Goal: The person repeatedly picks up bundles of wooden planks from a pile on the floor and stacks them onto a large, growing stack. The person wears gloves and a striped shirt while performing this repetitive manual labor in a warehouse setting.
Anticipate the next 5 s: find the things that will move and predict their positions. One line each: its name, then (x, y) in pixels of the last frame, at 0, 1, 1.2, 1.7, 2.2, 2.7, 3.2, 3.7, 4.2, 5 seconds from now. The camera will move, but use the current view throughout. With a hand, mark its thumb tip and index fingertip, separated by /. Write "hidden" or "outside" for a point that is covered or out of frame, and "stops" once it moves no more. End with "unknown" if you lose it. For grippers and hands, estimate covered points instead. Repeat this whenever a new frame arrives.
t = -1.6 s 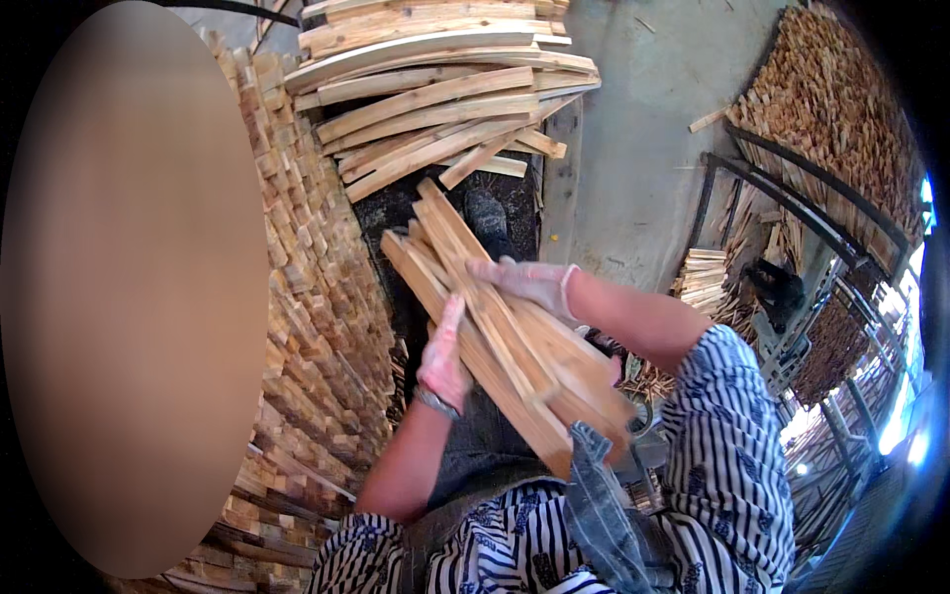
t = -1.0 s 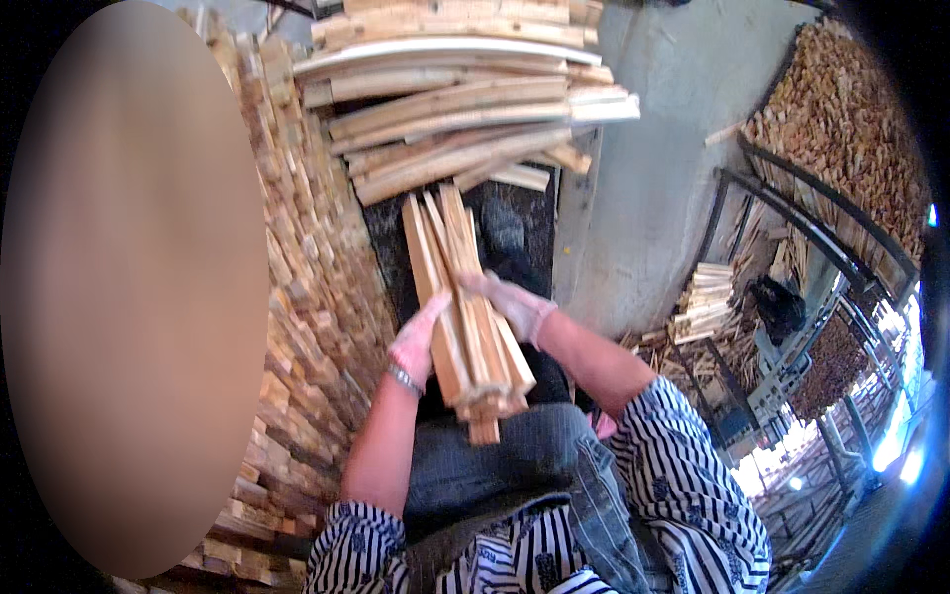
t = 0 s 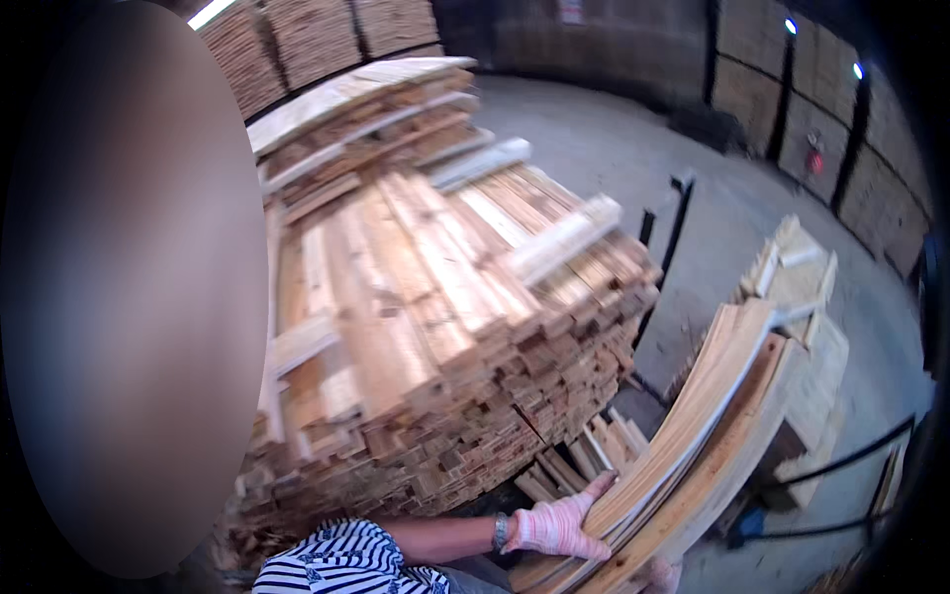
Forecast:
bundle of wooden planks: (675, 453) (354, 323) (379, 306) (366, 311) (388, 295) (357, 313) (370, 317) (388, 309) (375, 317) (371, 309)
small bundle of wooden planks: hidden (426, 140) (528, 168) (540, 174) (574, 177) (533, 167) (522, 208) (512, 218) (469, 186) (486, 196)
left hand: (611, 553)/(612, 471) (310, 301)/(378, 281) (334, 295)/(400, 289) (305, 292)/(376, 281) (329, 280)/(396, 277) (295, 288)/(355, 282) (310, 293)/(382, 290) (325, 288)/(401, 290) (318, 300)/(399, 298) (314, 290)/(390, 294)
right hand: (649, 538)/(643, 521) (531, 96)/(494, 128) (541, 187)/(560, 167) (528, 177)/(531, 180) (556, 177)/(566, 191) (499, 175)/(505, 175) (472, 209)/(508, 177) (491, 208)/(488, 202) (461, 195)/(460, 164) (459, 166)/(477, 152)

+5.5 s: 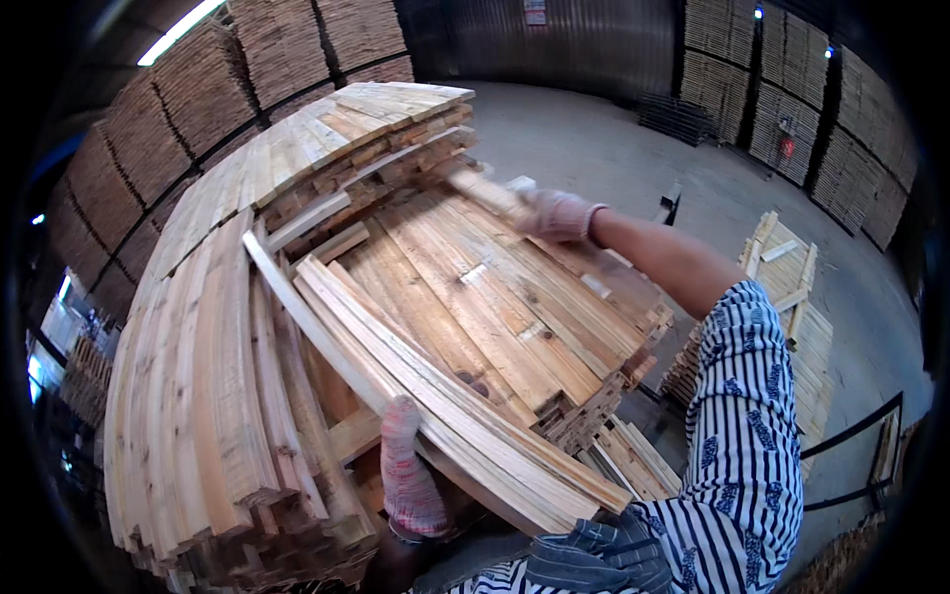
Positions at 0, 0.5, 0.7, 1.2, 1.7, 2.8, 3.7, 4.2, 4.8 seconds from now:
bundle of wooden planks: (438, 401) (445, 387) (468, 353) (476, 331) (497, 349) (459, 392) (511, 383) (598, 214) (562, 222)
small bundle of wooden planks: (542, 267) (503, 262) stops
left hand: (394, 404)/(445, 378) (424, 394)/(454, 371) (478, 379)/(476, 351) (498, 356)/(503, 338) (516, 388)/(522, 368) (472, 377)/(480, 361) (511, 370)/(534, 354) (504, 446)/(501, 388) (535, 538)/(545, 486)
right hand: (517, 228)/(522, 196) (444, 248)/(467, 220) (405, 309)/(420, 293) (432, 335)/(447, 272) (470, 363)/(473, 279) (520, 223)/(529, 220) (454, 382)/(462, 333) (568, 197)/(570, 188) (566, 220)/(573, 202)

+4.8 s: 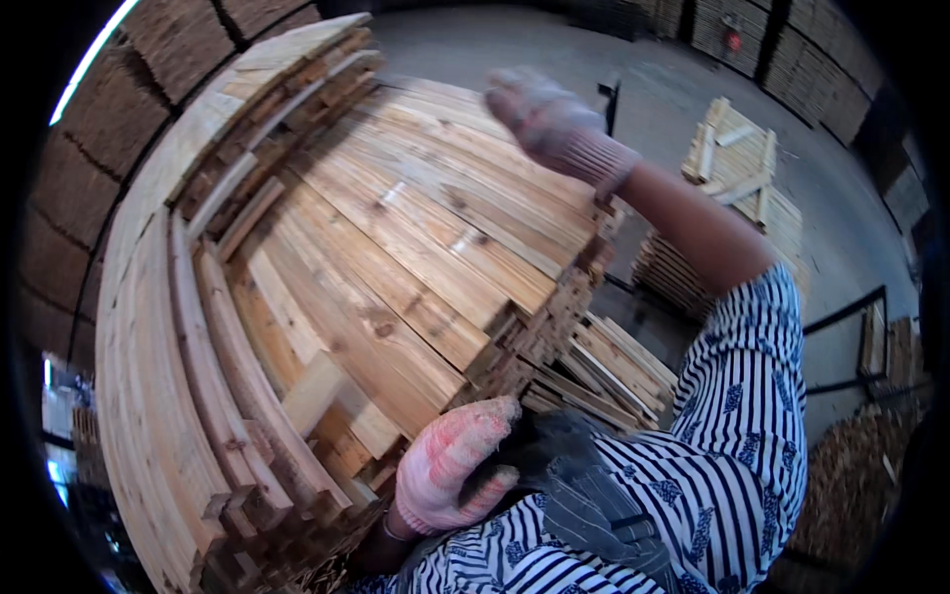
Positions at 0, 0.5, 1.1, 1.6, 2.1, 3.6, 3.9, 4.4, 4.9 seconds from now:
bundle of wooden planks: hidden hidden hidden (597, 422) (597, 422) (573, 429) (583, 438) (571, 476) (552, 487)
left hand: (513, 476)/(507, 419) (512, 464)/(512, 404) (518, 433)/(512, 379) (578, 448)/(581, 444) (580, 437)/(580, 455) (560, 436)/(566, 448) (570, 435)/(569, 444) (565, 462)/(553, 467) (563, 462)/(556, 471)
right hand: (484, 116)/(492, 96) (565, 196)/(579, 156) (602, 370)/(614, 339) (589, 514)/(587, 522) (663, 424)/(668, 430) (576, 444)/(582, 445) (584, 445)/(585, 445) (575, 465)/(574, 481) (564, 465)/(555, 471)

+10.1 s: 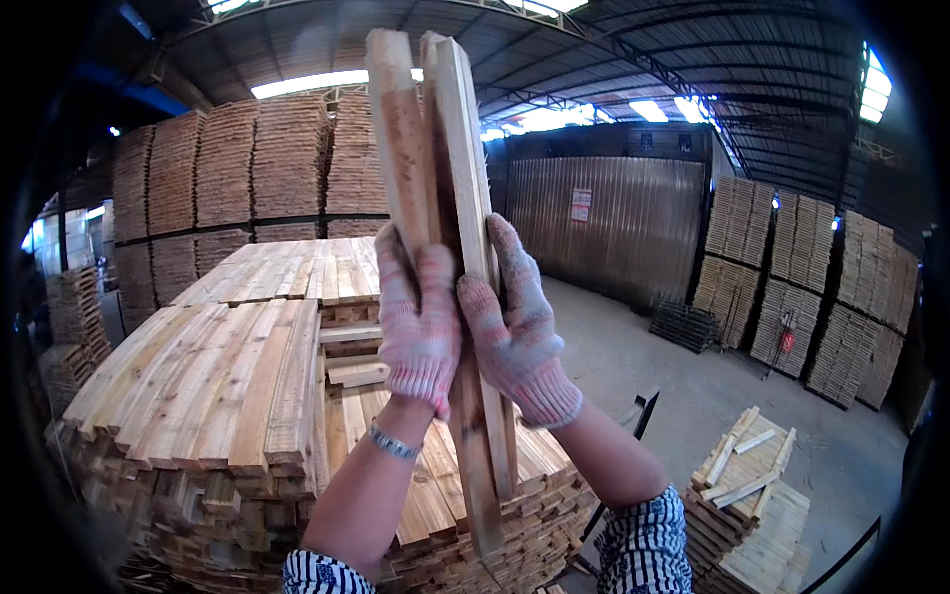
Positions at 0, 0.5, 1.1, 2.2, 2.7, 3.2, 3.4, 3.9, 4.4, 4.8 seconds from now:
bundle of wooden planks: (448, 275) (465, 378) (495, 349) hidden hidden hidden hidden hidden (208, 359) (236, 304)
pair of wooden planks: hidden hidden hidden (506, 381) (502, 408) (473, 493) (478, 489) (484, 525) (464, 479) (518, 464)
left hand: (442, 258)/(393, 231) (426, 323)/(442, 305) (501, 233)/(494, 204) (418, 273)/(408, 275) unknown
right hand: (474, 286)/(505, 225) (461, 345)/(469, 301) (494, 245)/(497, 202) (535, 391)/(517, 356) (608, 435)/(573, 393) (645, 460)/(607, 433) (664, 455)/(620, 427) (652, 461)/(610, 441) (543, 479)/(505, 454) (521, 484)/(488, 448)

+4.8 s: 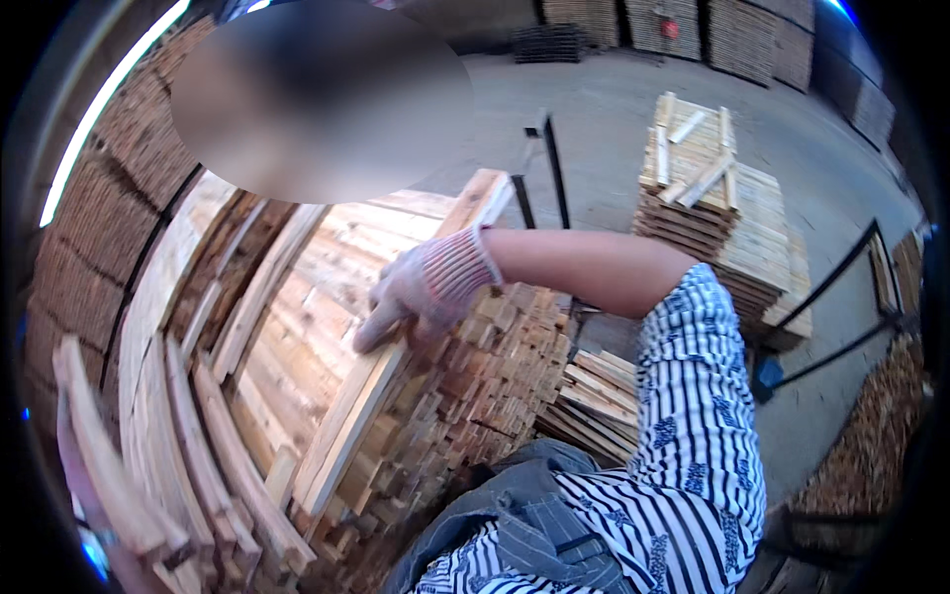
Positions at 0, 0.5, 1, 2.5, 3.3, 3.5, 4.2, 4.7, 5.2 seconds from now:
bundle of wooden planks: (107, 453) (201, 324) (307, 364) hidden hidden hidden hidden hidden hidden
pair of wooden planks: (393, 342) (327, 425) (327, 425) hidden hidden hidden hidden hidden hidden
large bundle of wooden planks: hidden hidden hidden (772, 556) (772, 556) (772, 556) (649, 431) (639, 429) (631, 423)
left hand: (70, 390)/(74, 361) (105, 304)/(129, 300) (163, 455)/(153, 442) (720, 353)/(715, 361) (562, 488)/(559, 493) (552, 466)/(547, 465) (610, 434)/(593, 405) (624, 470)/(610, 434) (618, 476)/(597, 440)
right hand: (423, 354)/(360, 337) (140, 330)/(164, 300) (265, 358)/(288, 322) (610, 524)/(607, 530) (635, 538)/(629, 545) (630, 526)/(623, 532) (685, 437)/(693, 434) (690, 436)/(693, 439) (670, 423)/(661, 417)

